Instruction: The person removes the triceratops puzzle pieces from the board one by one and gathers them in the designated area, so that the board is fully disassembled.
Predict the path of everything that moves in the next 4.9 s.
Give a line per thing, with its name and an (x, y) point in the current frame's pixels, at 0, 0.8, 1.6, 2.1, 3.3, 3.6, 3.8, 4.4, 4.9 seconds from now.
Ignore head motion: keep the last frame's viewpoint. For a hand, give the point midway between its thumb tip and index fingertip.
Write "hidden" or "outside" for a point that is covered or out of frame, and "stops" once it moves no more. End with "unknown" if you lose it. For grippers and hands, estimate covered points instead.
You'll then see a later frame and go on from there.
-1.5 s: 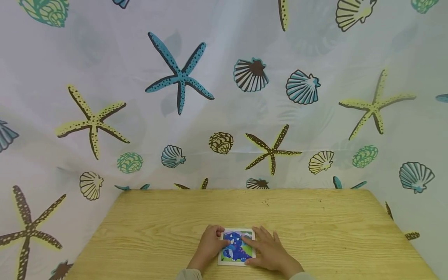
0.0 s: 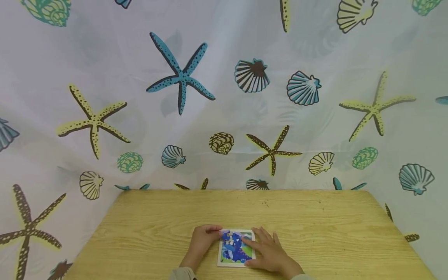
purple and blue corner puzzle piece: (227, 236) (193, 238) (179, 242) stops
left hand: (211, 222) (181, 226) (168, 229) (169, 228) (220, 228) stops

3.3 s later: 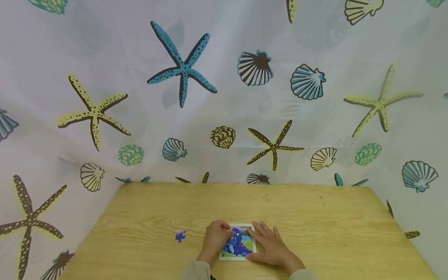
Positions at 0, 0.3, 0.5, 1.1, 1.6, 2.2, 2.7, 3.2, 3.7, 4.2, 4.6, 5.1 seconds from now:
blue puzzle piece with dinosaur frill: (237, 232) (237, 232) (237, 232) (237, 231) (237, 231) (219, 225) (200, 229) (196, 233) stops
left hand: (220, 222) (221, 223) (220, 223) (220, 222) (219, 221) (203, 217) (185, 219) (181, 223) (179, 223) (185, 220) (200, 217) (221, 221)

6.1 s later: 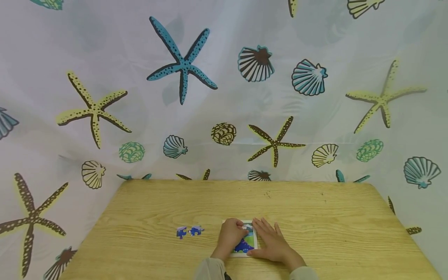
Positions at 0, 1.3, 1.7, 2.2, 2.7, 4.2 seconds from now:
corner puzzle piece with green mountain: (249, 228) (248, 227) (247, 227) (233, 227) (213, 228) hidden
left hand: (233, 220) (232, 216) (229, 217) (216, 216) (199, 219) (203, 217)

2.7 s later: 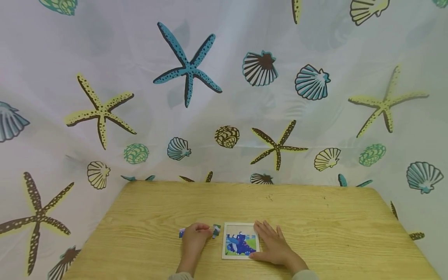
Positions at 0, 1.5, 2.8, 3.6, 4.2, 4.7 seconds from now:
left hand: (201, 220) (205, 219) (219, 227) stops

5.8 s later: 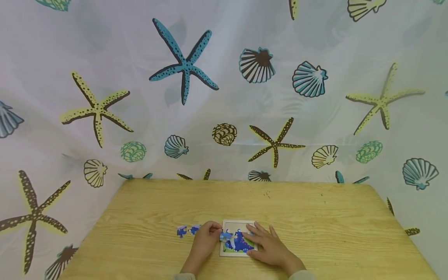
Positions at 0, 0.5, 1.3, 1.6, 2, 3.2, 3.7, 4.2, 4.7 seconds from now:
light blue puzzle piece with dinosaur face: (226, 236) (195, 238) (180, 245) stops
left hand: (210, 221) (181, 225) (168, 231) (167, 231) (168, 230) (225, 227) stops

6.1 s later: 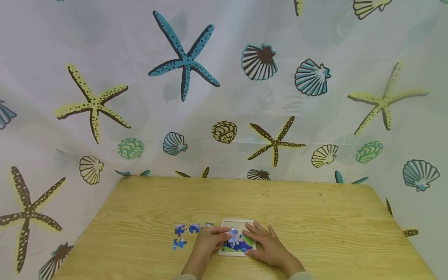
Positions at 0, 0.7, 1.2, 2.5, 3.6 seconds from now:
dark blue puzzle piece with dinosaur body: (234, 236) (196, 244) (194, 244) hidden (192, 242)
left hand: (219, 222) (186, 229) (184, 229) (192, 224) (231, 227)

